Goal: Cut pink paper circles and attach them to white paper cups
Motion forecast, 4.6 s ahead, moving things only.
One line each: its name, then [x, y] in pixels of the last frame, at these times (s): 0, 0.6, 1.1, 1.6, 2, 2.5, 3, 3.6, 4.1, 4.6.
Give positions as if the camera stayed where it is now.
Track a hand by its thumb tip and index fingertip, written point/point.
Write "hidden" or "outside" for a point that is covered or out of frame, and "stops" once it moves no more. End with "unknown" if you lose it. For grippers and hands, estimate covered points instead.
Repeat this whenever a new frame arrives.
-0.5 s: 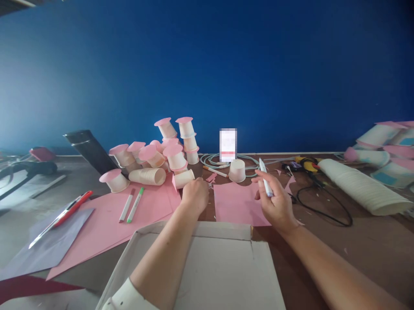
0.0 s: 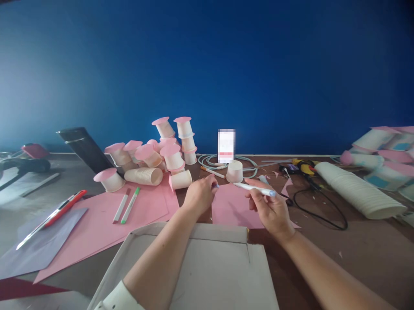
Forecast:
white marker pen: [255, 189] [255, 189] [257, 187] [254, 187] [254, 185] [251, 188] [255, 185] [283, 180] [283, 188] [282, 191]
small pale blue marker cap: [215, 186] [224, 185] [226, 184] [228, 186] [234, 190] [236, 193] [238, 190] [261, 191] [278, 191] [279, 193]
left hand: [216, 188]/[216, 186] [225, 188]/[226, 186] [225, 183]/[224, 183] [229, 186]/[228, 185] [236, 190]/[232, 190] [237, 193]/[233, 198] [232, 186]/[232, 190] [202, 192]/[205, 185] [208, 184]/[207, 183] [219, 188]/[219, 183]
right hand: [253, 190]/[246, 180] [255, 187]/[247, 184] [258, 185]/[250, 182] [258, 184]/[249, 182] [255, 182]/[247, 182] [251, 183]/[247, 188] [257, 177]/[253, 182] [279, 182]/[284, 176] [282, 178]/[282, 170] [260, 180]/[266, 178]

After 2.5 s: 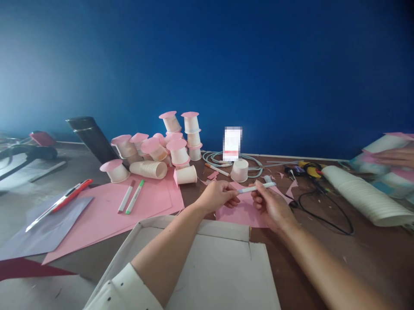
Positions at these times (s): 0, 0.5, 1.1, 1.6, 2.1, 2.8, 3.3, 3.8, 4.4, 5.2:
white marker pen: [257, 187] [258, 184] [287, 181] [287, 189] [288, 191] [290, 194] stops
small pale blue marker cap: [241, 191] [243, 188] [265, 191] [283, 192] [284, 194] [285, 197] [285, 197] [285, 197] [285, 197] hidden
small white and blue glue bottle: hidden hidden [268, 180] [268, 180] [268, 180] [290, 173] [288, 175] [287, 175] [292, 174] [282, 175]
plain white paper cup: [239, 170] [239, 170] [239, 170] [239, 170] [239, 170] [239, 170] [239, 170] [239, 170] [241, 170] [219, 168]
left hand: [243, 191]/[237, 196] [238, 183]/[237, 188] [206, 188]/[209, 182] [212, 181]/[211, 180] [224, 185]/[224, 180] [223, 187]/[223, 183] [209, 189]/[210, 189] [205, 194]/[208, 192] [245, 174]/[230, 157] [224, 172]/[212, 160]
right hand: [257, 182]/[252, 186] [264, 176]/[259, 181] [284, 183]/[289, 177] [288, 179]/[288, 171] [264, 180]/[270, 178] [290, 169]/[292, 169] [289, 170]/[287, 173] [287, 171]/[285, 175] [294, 169]/[293, 175] [283, 170]/[284, 175]

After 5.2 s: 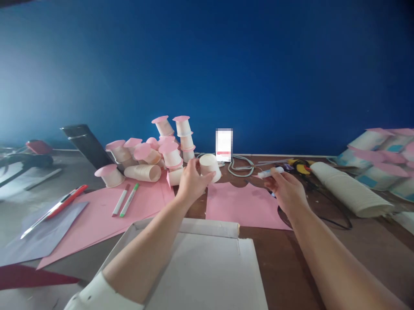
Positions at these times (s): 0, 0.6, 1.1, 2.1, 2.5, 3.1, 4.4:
small white and blue glue bottle: [270, 173] [266, 175] [266, 176] [244, 182] [240, 184] [239, 185] [237, 186]
plain white paper cup: [210, 168] [192, 195] [174, 194] stops
left hand: [214, 172]/[203, 161] [193, 202]/[188, 188] [173, 195]/[164, 176] [225, 196]/[224, 194] [228, 198]/[226, 194] stops
right hand: [270, 168]/[272, 172] [267, 171]/[266, 174] [266, 171]/[267, 175] [244, 180]/[247, 177] [239, 184]/[243, 180] [238, 184]/[241, 182] [236, 186]/[239, 183]

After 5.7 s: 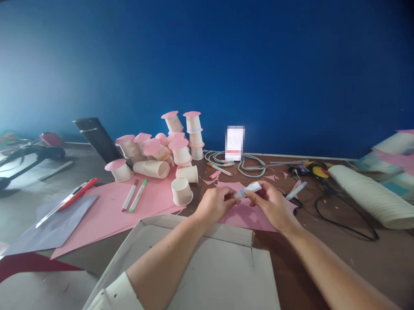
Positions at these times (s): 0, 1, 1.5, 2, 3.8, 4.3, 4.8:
white marker pen: [298, 190] [298, 190] [298, 190] [310, 207] [299, 189] stops
small white and blue glue bottle: [249, 189] [276, 178] [285, 177] hidden [273, 176] stops
black-handled scissors: [296, 202] [296, 202] [296, 202] [296, 202] hidden [294, 186] [291, 167]
left hand: [240, 200]/[236, 201] [217, 193]/[213, 191] [220, 206]/[215, 203] stops
right hand: [246, 190]/[250, 190] [273, 177]/[277, 177] [280, 177]/[285, 171] [293, 187]/[291, 184] unknown

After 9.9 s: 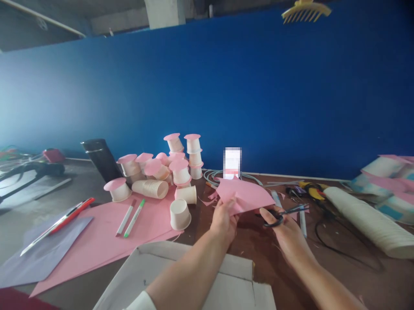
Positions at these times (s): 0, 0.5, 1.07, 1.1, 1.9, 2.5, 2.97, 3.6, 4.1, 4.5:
black-handled scissors: [283, 214] [264, 194] [272, 200] [273, 200] [253, 220] stops
pink paper sheet with scalloped cut edge: [243, 195] [238, 190] [238, 196] [237, 196] [230, 187] stops
left hand: [236, 198]/[232, 191] [234, 197]/[237, 193] [244, 205]/[243, 198] [243, 204]/[242, 197] [234, 195]/[230, 190] [236, 196]/[233, 189] stops
right hand: [264, 211]/[262, 208] [249, 193]/[249, 185] [260, 200]/[256, 196] [261, 200]/[256, 197] [245, 214]/[239, 212] [245, 213]/[240, 216] [246, 212]/[243, 224] [245, 214]/[244, 224] [245, 213]/[240, 215] [245, 215]/[240, 214]

